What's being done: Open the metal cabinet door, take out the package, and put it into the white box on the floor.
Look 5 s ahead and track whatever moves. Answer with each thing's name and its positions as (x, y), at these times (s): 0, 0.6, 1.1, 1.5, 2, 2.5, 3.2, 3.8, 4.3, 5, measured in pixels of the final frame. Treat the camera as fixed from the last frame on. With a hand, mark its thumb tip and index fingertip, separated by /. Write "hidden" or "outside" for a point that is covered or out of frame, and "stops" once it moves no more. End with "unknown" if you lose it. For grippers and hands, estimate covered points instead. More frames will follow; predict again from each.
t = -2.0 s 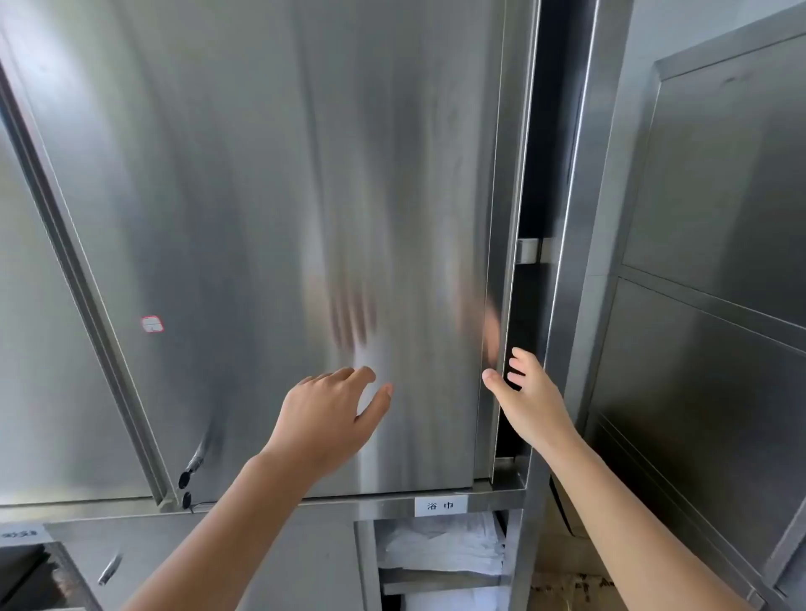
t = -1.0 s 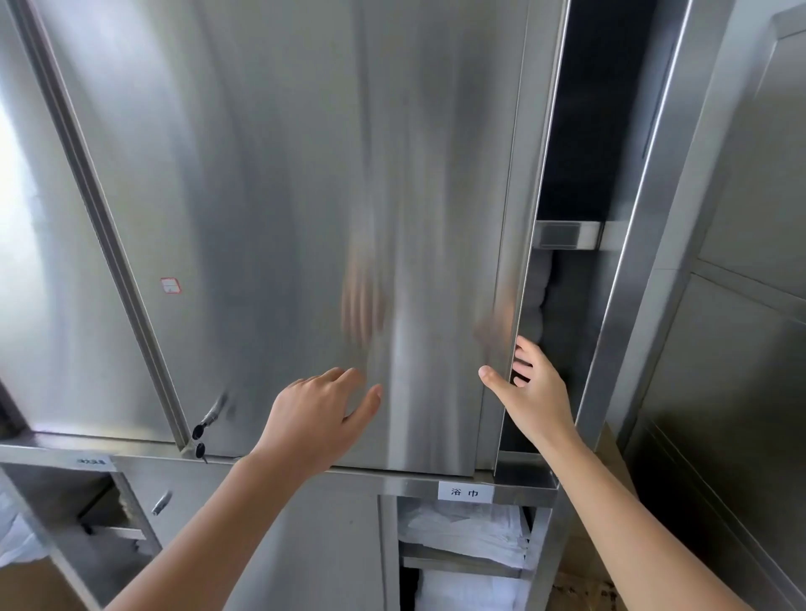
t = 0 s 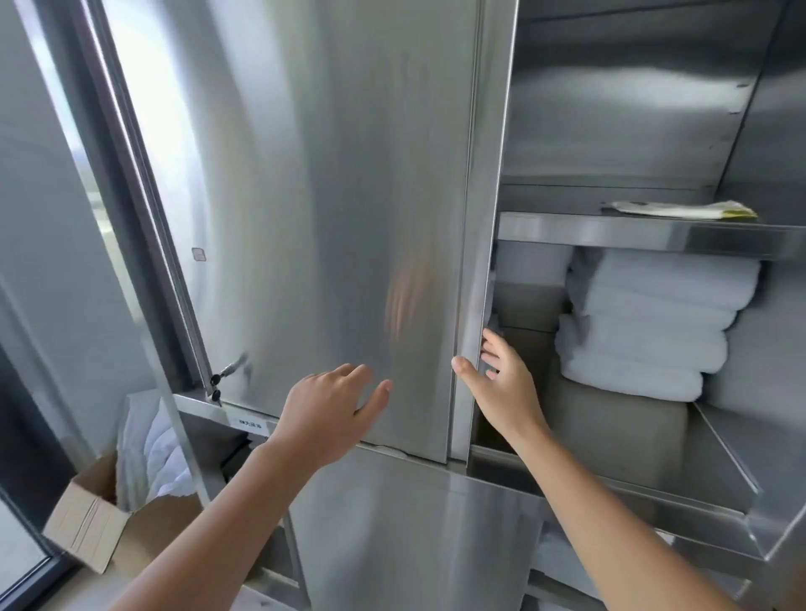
stainless steel sliding cabinet door: (327, 202) (275, 193) (345, 191) stops
pale croissant package: (683, 210) (683, 210) (683, 210) (683, 210) (683, 210) (683, 210) (683, 210) (654, 210) (682, 222) (686, 345)
left hand: (385, 383)/(366, 388) (326, 375)/(310, 385) (348, 368)/(334, 376) (457, 354)/(444, 354) (661, 371)/(628, 351) (660, 336)/(616, 333) (630, 191)/(593, 204) (613, 203)/(592, 218) (631, 219)/(598, 234) (670, 372)/(603, 356)
right hand: (455, 359)/(482, 328) (394, 344)/(422, 321) (396, 358)/(417, 329) (515, 370)/(526, 340) (749, 408)/(760, 373) (735, 362)/(734, 325) (675, 196)/(685, 162) (652, 220)/(660, 204) (712, 234)/(704, 219) (734, 358)/(729, 355)

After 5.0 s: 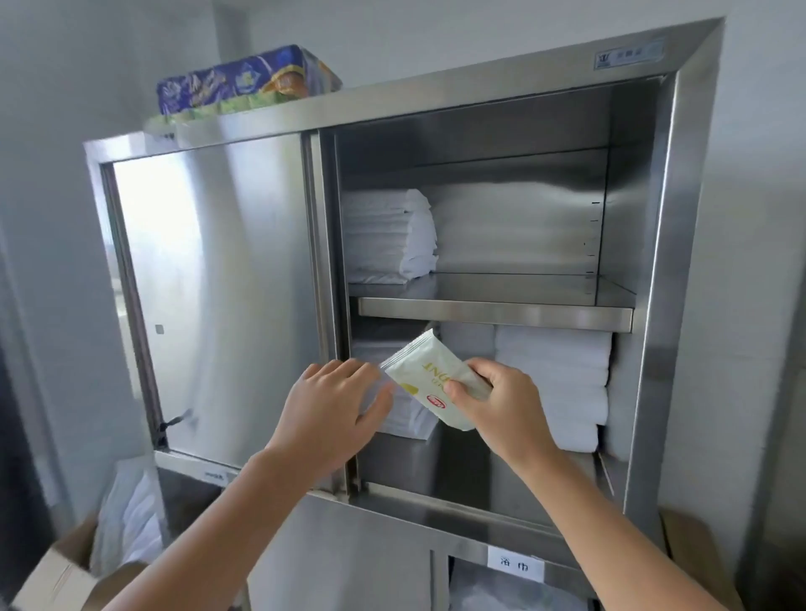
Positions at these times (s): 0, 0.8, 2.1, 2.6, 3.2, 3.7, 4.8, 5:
pale croissant package: (436, 378) (181, 440) outside outside outside outside outside outside
left hand: (389, 386)/(381, 384) (108, 471)/(118, 466) outside outside outside outside outside outside
right hand: (451, 383)/(452, 382) (203, 431)/(203, 433) outside outside outside outside outside outside

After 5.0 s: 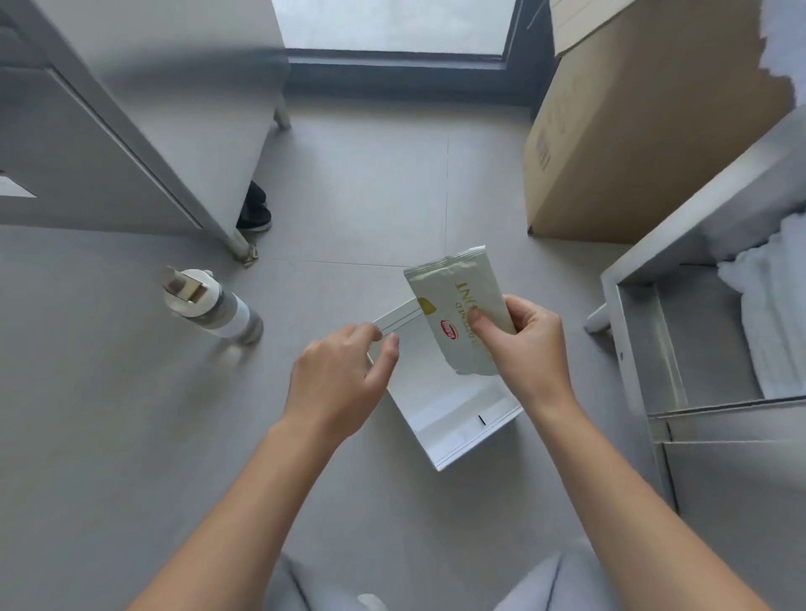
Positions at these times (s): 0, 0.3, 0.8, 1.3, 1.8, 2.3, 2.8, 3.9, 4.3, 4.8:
pale croissant package: (460, 311) (473, 304) (461, 284) (433, 358) (401, 379) (402, 381) (406, 382) (406, 382) (406, 379) (429, 377)
left hand: (390, 337)/(381, 348) (411, 305)/(401, 310) (411, 286)/(400, 289) (380, 369)/(373, 369) (375, 378)/(370, 378) (374, 380)/(369, 380) (378, 375)/(374, 375) (372, 367)/(368, 367) (376, 365)/(372, 366) (392, 365)/(387, 363)
right hand: (472, 315)/(468, 311) (481, 299)/(478, 298) (470, 281)/(465, 278) (441, 352)/(439, 351) (404, 373)/(404, 373) (406, 375)/(411, 360) (417, 364)/(427, 344) (422, 356)/(428, 337) (413, 374)/(421, 355) (443, 354)/(438, 358)

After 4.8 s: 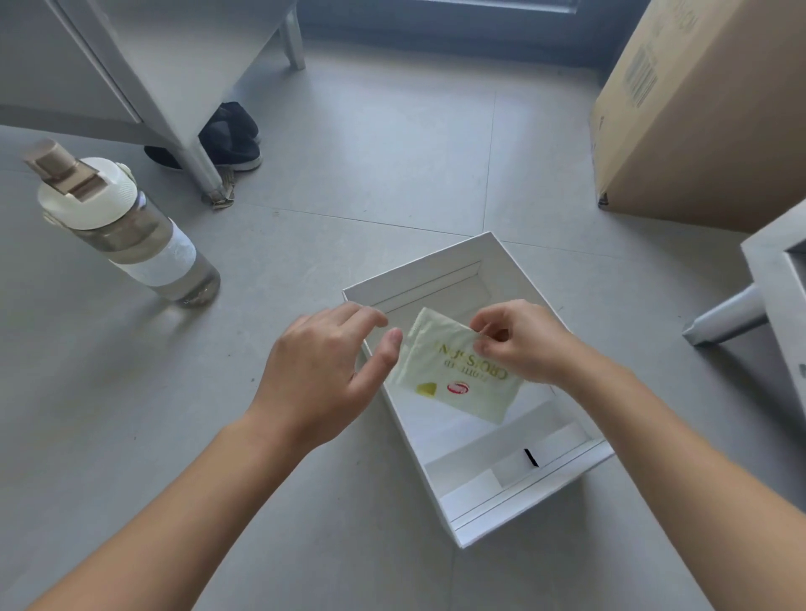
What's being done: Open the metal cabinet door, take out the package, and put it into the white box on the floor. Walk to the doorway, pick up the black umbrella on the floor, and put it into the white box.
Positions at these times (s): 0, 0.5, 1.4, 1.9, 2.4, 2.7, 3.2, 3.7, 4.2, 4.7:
pale croissant package: (458, 365) (471, 449) (646, 444) (646, 444) (646, 444) (646, 444) hidden hidden hidden hidden
left hand: (394, 331)/(386, 334) (425, 340)/(415, 344) (461, 195)/(425, 209) unknown
right hand: (478, 341)/(471, 345) (480, 409)/(461, 412) (509, 238)/(510, 194) unknown

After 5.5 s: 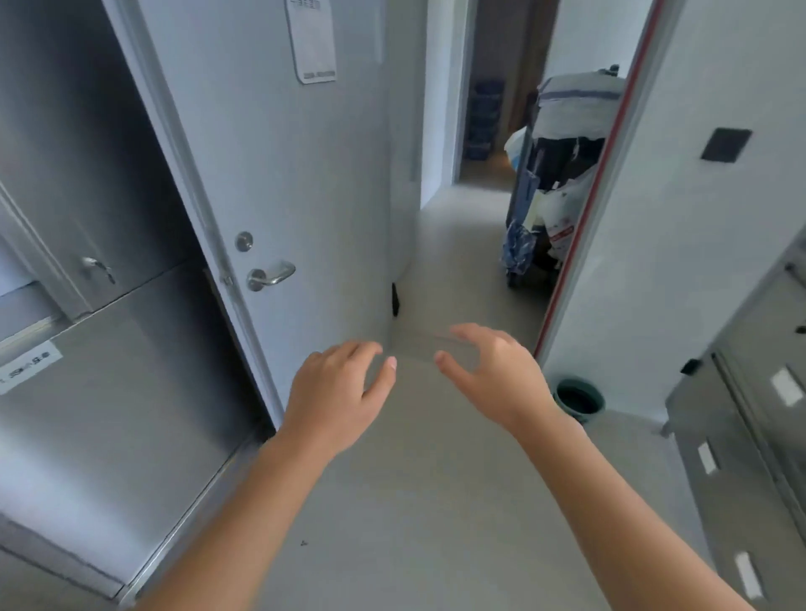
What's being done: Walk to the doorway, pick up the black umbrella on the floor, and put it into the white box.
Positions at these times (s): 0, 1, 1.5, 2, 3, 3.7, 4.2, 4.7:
black folded umbrella: (517, 400) (517, 400) (517, 400) (517, 400) (517, 400) (518, 397) (522, 367) (541, 234)
left hand: (390, 359)/(378, 357) (479, 269)/(469, 276) (514, 232)/(504, 242) (517, 235)/(510, 242) (503, 346)/(499, 350) (504, 373)/(501, 377) (505, 350)/(500, 356) (523, 228)/(519, 235)
right hand: (438, 352)/(452, 329) (524, 275)/(538, 268) (543, 239)/(553, 237) (538, 241)/(547, 245) (520, 359)/(527, 365) (511, 392)/(519, 398) (517, 364)/(522, 366) (535, 239)/(542, 235)

